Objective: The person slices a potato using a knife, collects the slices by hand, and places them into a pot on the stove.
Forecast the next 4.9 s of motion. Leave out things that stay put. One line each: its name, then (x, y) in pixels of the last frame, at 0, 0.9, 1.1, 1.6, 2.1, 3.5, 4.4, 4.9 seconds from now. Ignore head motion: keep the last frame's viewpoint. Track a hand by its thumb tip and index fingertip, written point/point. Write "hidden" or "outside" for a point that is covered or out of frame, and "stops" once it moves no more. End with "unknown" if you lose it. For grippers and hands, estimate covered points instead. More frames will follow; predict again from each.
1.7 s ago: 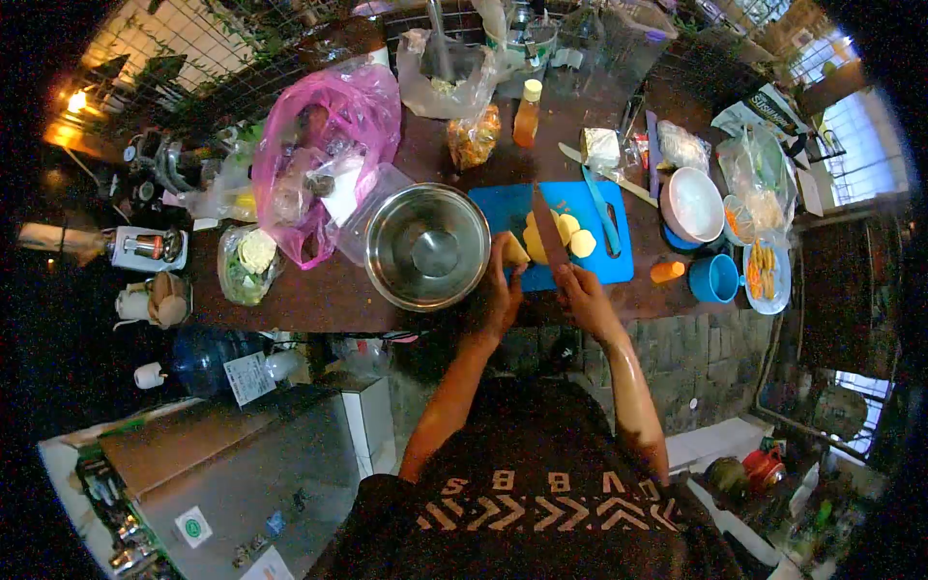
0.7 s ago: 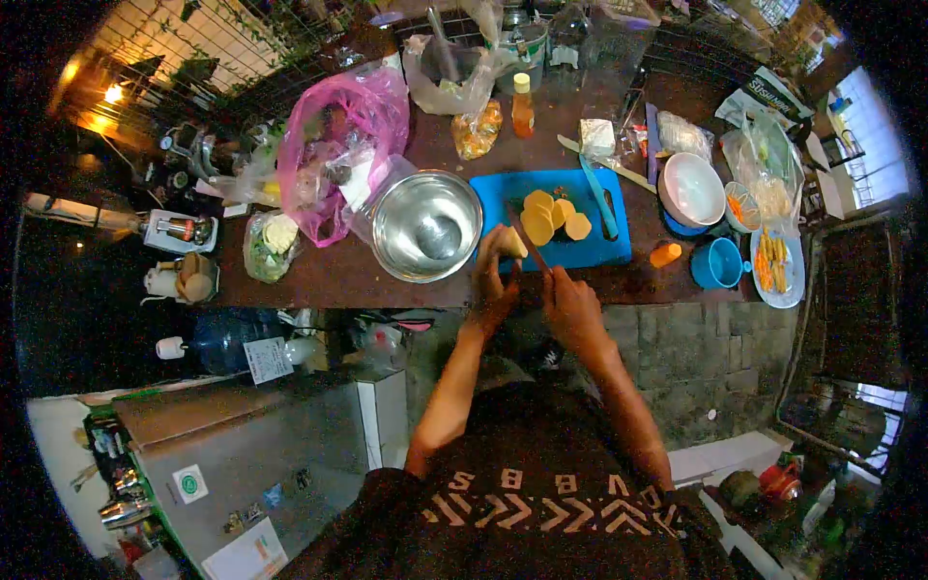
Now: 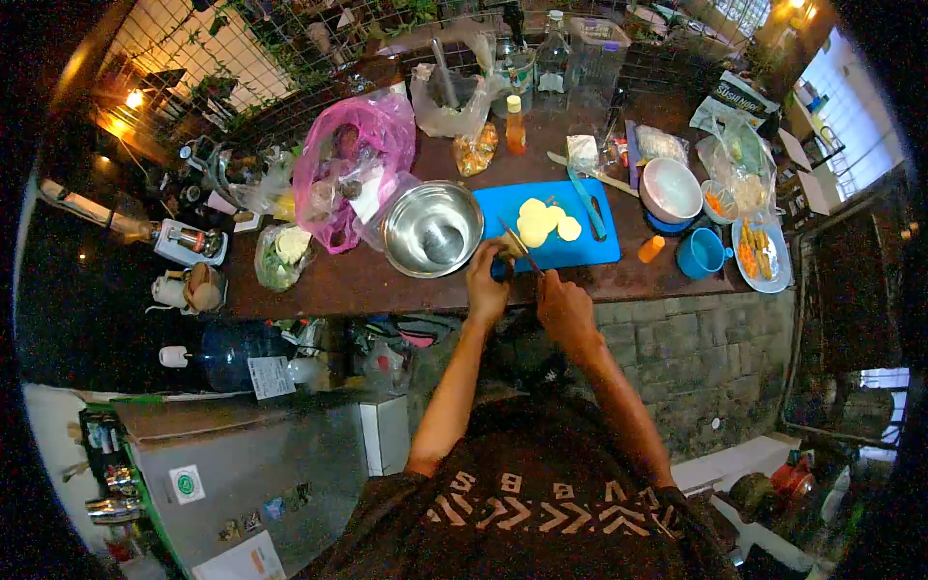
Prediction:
pink kitchen knife: (525, 252) (528, 253) (554, 245) (554, 256) (517, 272) (491, 298) (498, 284) (489, 292)
peeled potato chunk: (510, 245) (507, 246) (517, 244) (515, 278) (502, 286) (484, 311) (481, 306) (487, 300)
left hand: (510, 261)/(501, 247) (513, 261)/(499, 232) (518, 260)/(507, 228) (495, 259)/(519, 242) (469, 260)/(501, 260) (445, 280)/(479, 276) (442, 283)/(480, 279) (448, 278)/(473, 261)
right hand: (541, 282)/(549, 285) (540, 277)/(550, 283) (561, 271)/(554, 284) (562, 286)/(556, 291) (538, 293)/(540, 293) (516, 318)/(516, 315) (522, 302)/(527, 312) (515, 310)/(519, 313)

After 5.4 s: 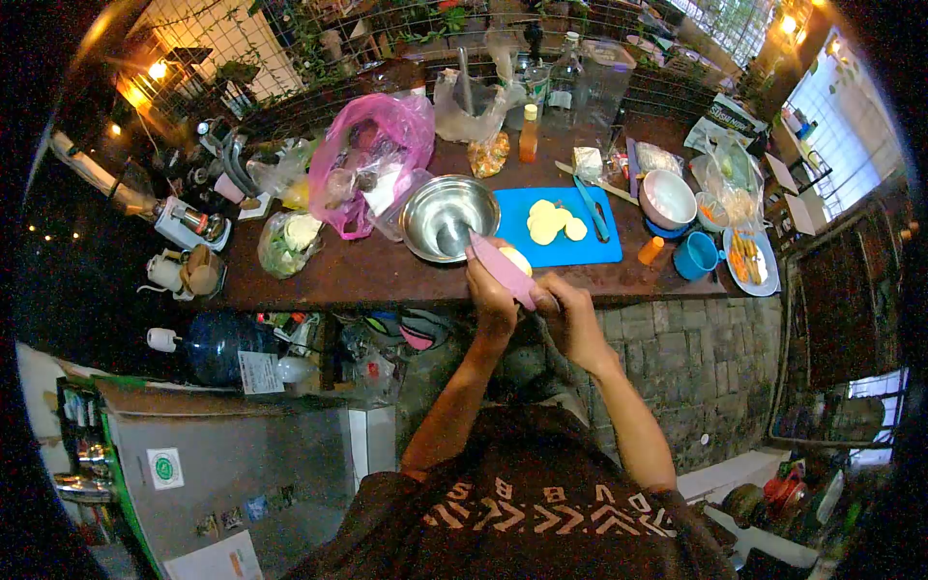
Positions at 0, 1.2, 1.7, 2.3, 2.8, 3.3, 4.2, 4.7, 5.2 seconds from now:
pink kitchen knife: (506, 274) (513, 276) (509, 280) (536, 270) (516, 284) (646, 292) (621, 363) (536, 298) (504, 333)
peeled potato chunk: (513, 264) (495, 280) (496, 279) (495, 277) (500, 291) (473, 322) (500, 324) (510, 299) (495, 315)
left hand: (467, 249)/(500, 247) (518, 269)/(480, 245) (515, 274)/(483, 249) (526, 280)/(473, 239) (484, 266)/(500, 258) (456, 299)/(463, 299) (488, 302)/(494, 304) (484, 289)/(509, 286) (461, 301)/(492, 307)
right hand: (535, 294)/(531, 290) (540, 290)/(540, 291) (532, 302)/(531, 295) (556, 293)/(554, 294) (560, 314)/(540, 291) (627, 325)/(629, 305) (617, 393)/(625, 373) (569, 343)/(555, 314) (547, 372)/(530, 344)

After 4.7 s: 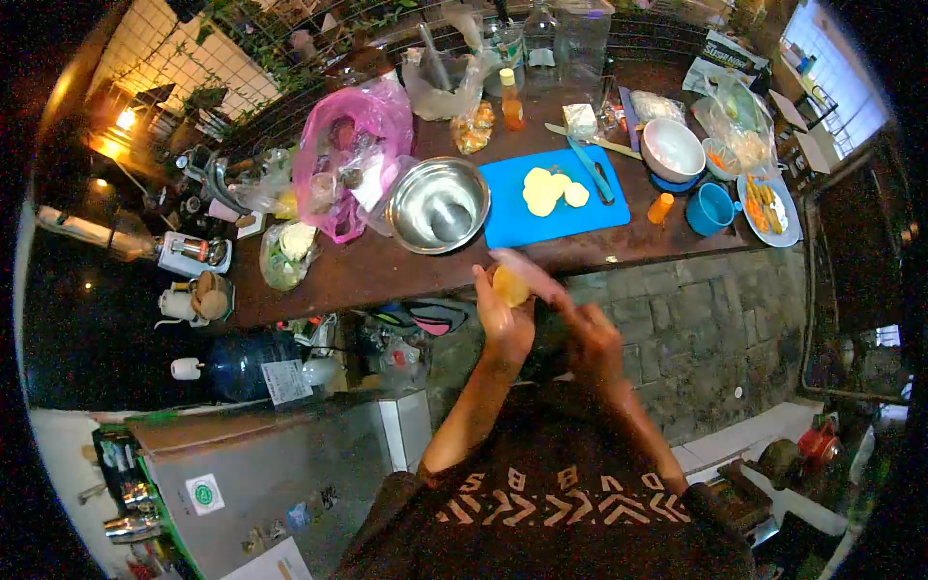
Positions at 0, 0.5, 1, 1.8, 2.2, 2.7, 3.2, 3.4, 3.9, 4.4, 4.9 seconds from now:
pink kitchen knife: (536, 280) (505, 322) (507, 322) (510, 322) (496, 334) (517, 316) (506, 319) (495, 344) (596, 268) (647, 273) (650, 322)
peeled potato chunk: (509, 284) (495, 303) (489, 333) (492, 320) (484, 319) (491, 331) (495, 334) (503, 325) (490, 341) (495, 335) (525, 307)
left hand: (479, 278)/(507, 269) (457, 293)/(491, 294) (468, 315)/(485, 315) (474, 303)/(487, 305) (466, 306)/(479, 308) (475, 303)/(484, 313) (486, 299)/(496, 313) (491, 305)/(500, 314) (481, 309)/(481, 325) (487, 307)/(490, 321) (518, 277)/(523, 281)
right hand: (578, 324)/(558, 296) (556, 358)/(533, 332) (592, 354)/(583, 333) (556, 350)/(542, 326) (547, 352)/(534, 330) (557, 332)/(544, 316) (550, 336)/(544, 316) (554, 342)/(537, 330) (604, 291)/(596, 299) (643, 313)/(651, 290) (652, 348)/(656, 327)

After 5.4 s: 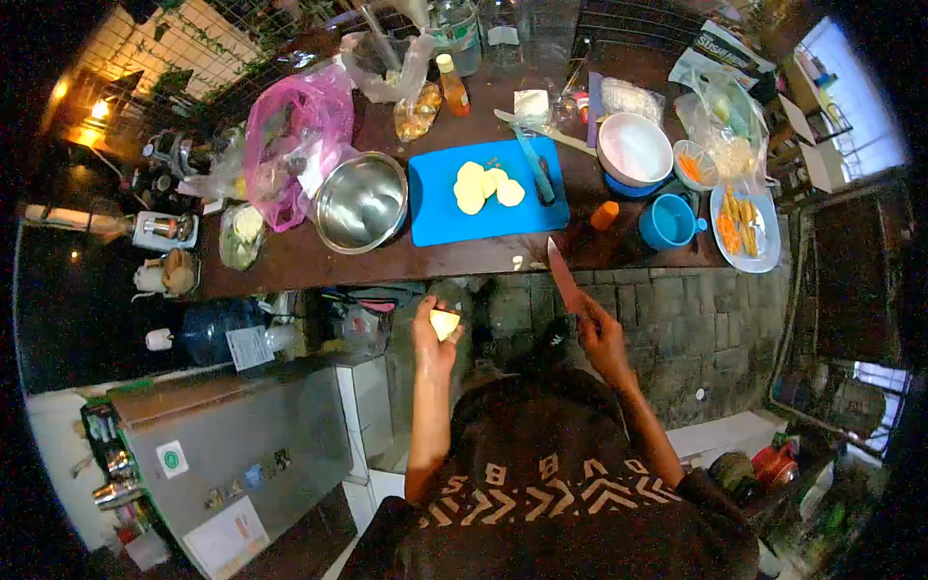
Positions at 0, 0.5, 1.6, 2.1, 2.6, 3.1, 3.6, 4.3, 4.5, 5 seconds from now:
pink kitchen knife: (566, 281) (511, 318) (570, 180) (589, 176) (553, 175) (573, 206) (559, 190) (549, 152) (541, 160) (443, 150)
peeled potato chunk: (444, 323) (443, 346) (531, 244) (550, 221) (518, 247) (541, 275) (537, 264) (464, 234) (458, 239) (439, 234)
left hand: (429, 297)/(434, 302) (419, 322)/(424, 326) (432, 251)/(450, 241) (377, 296)/(367, 288) (339, 304)/(386, 234) (464, 297)/(452, 251) (547, 286)/(539, 236) (478, 240)/(442, 219) (463, 241)/(445, 221) (448, 244)/(440, 215)
right hand: (586, 314)/(582, 293) (562, 326)/(543, 312) (533, 255)/(542, 228) (555, 232)/(560, 214) (524, 260)/(532, 231) (529, 289)/(546, 255) (539, 265)/(531, 236) (559, 205)/(574, 198) (546, 212)/(555, 197) (440, 199)/(455, 190)

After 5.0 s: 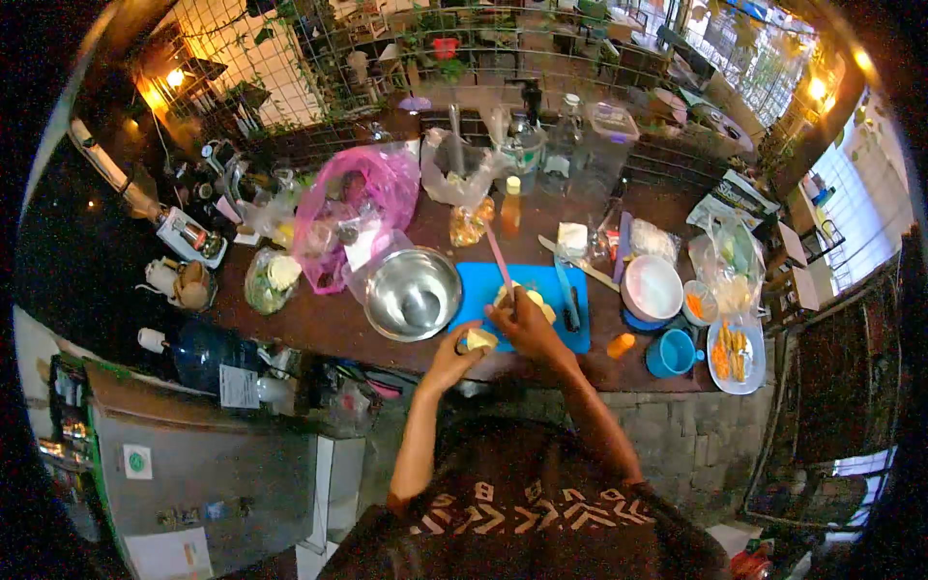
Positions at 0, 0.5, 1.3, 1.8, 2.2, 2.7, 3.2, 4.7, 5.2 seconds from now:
pink kitchen knife: (502, 267) (448, 263) (566, 279) (515, 322) (506, 322) (536, 326) (542, 341) (489, 320) (488, 317)
peeled potato chunk: (478, 341) (438, 334) (460, 310) (464, 306) (474, 306) stops
stainless steel bowl: (413, 293) (383, 292) (373, 297) stops
left hand: (483, 350)/(480, 323) (440, 343)/(428, 324) (469, 327)/(457, 293) (472, 321)/(457, 290) (481, 325)/(474, 296) (480, 323)/(468, 290) (547, 345)/(537, 328) (464, 326)/(466, 302) (479, 329)/(469, 298)
right hand: (490, 310)/(503, 305) (435, 294)/(443, 294) (568, 304)/(555, 316) (521, 347)/(519, 359) (516, 357)/(519, 328) (545, 367)/(547, 341) (550, 380)/(549, 355) (505, 368)/(499, 332) (504, 366)/(501, 333)

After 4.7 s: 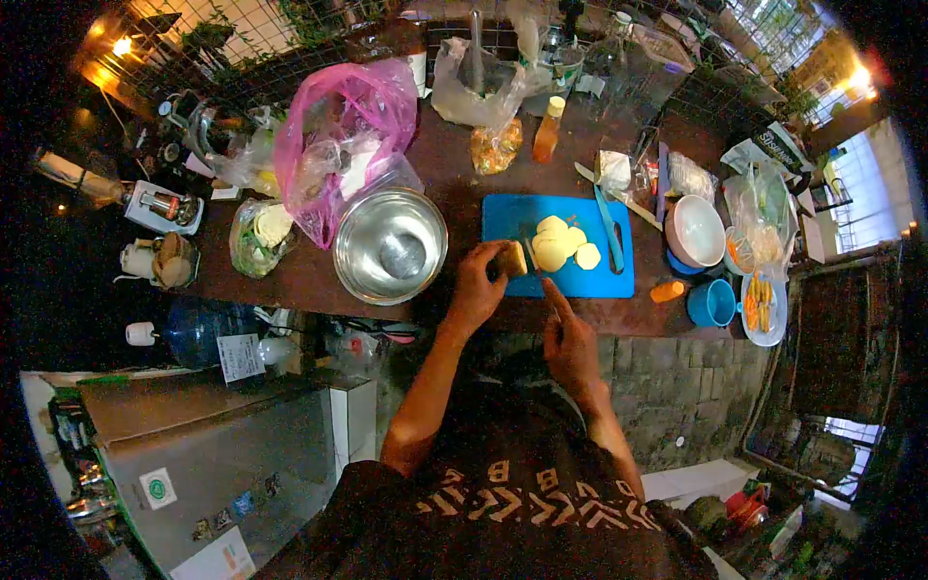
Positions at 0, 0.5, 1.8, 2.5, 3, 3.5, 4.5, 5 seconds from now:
pink kitchen knife: (536, 267) (535, 263) (547, 291) (546, 281) (525, 274) stops
left hand: (504, 273)/(506, 245) (520, 274)/(509, 239) (521, 283)/(526, 252) (508, 283)/(510, 248) (510, 275)/(506, 252) (507, 269)/(501, 252) stops
right hand: (555, 322)/(551, 282) (555, 321)/(552, 283) (552, 337)/(563, 303) (556, 327)/(559, 298) (544, 329)/(539, 294) (538, 330)/(532, 291) (540, 335)/(531, 291) (545, 334)/(527, 281)

